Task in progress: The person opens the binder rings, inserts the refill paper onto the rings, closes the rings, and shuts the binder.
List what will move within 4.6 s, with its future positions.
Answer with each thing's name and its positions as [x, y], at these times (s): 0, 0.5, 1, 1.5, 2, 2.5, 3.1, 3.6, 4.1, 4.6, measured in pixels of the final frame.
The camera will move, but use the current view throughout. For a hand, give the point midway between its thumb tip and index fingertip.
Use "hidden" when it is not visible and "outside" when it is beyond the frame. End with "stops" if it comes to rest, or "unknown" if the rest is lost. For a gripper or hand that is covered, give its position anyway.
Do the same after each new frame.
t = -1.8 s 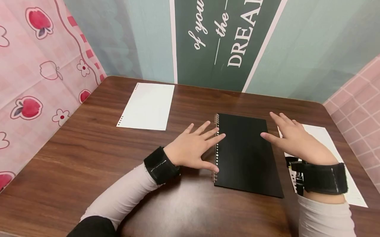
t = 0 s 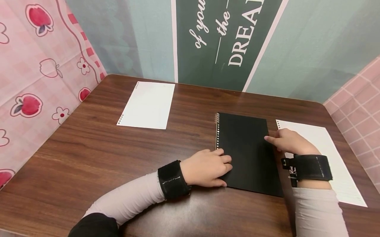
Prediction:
black ring binder notebook: [245, 153] [245, 153] [245, 153] [245, 153] [246, 153] [246, 152] [247, 151] [247, 150] [248, 147] [247, 146]
right hand: [276, 144] [275, 146] [275, 145] [276, 144] [276, 143] [278, 143] [279, 141] [281, 139] [283, 132] [282, 125]

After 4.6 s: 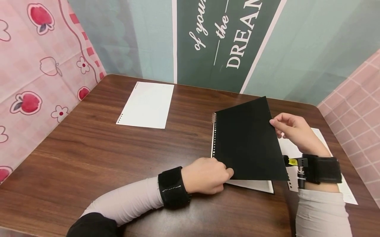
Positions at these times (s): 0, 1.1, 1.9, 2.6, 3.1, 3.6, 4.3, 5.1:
black ring binder notebook: [245, 145] [242, 142] [236, 145] [231, 148] [228, 149] [227, 147] [222, 147] [219, 145]
left hand: [223, 181] [221, 180] [216, 178] [214, 177] [209, 174] [206, 173] [198, 170] [192, 165]
right hand: [278, 125] [263, 110] [245, 101] [231, 98] [221, 98] [223, 98] [248, 105] [259, 117]

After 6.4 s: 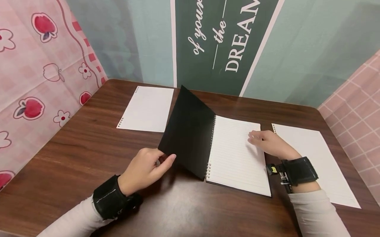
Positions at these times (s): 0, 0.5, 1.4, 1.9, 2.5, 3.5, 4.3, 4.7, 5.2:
left hand: [171, 165] [171, 164] [164, 166] [157, 164] [152, 162] [154, 175] [156, 174] [156, 175] [156, 171]

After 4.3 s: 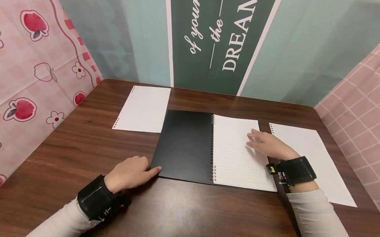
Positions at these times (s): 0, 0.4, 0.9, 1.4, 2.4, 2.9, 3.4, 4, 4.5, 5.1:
left hand: [153, 176] [153, 177] [152, 173] [169, 130] [214, 113] [221, 103] [221, 106] [217, 112] [217, 112] [216, 115]
right hand: [251, 139] [252, 140] [252, 142] [252, 142] [241, 110] [229, 100] [225, 105] [221, 111] [220, 115] [219, 117]

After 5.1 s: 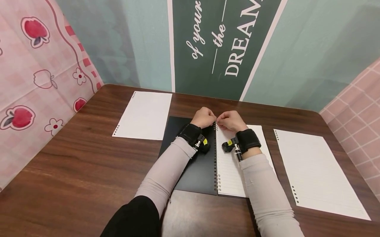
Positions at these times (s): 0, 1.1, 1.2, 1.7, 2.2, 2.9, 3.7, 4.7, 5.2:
left hand: [219, 120] [217, 122] [217, 122] [216, 122] [216, 122] [215, 128] stops
right hand: [222, 122] [221, 122] [221, 122] [221, 122] [221, 122] [223, 127] [221, 130] [223, 123] [221, 121]

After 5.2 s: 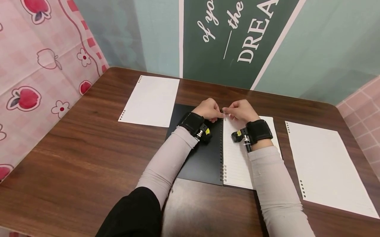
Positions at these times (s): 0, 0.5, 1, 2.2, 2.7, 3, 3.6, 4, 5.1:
left hand: [225, 118] [225, 118] [225, 118] [222, 118] [224, 117] [226, 117] [224, 118] [219, 121] [222, 163]
right hand: [231, 112] [231, 113] [231, 113] [233, 115] [234, 115] [234, 116] [239, 121] [243, 127] [240, 167]

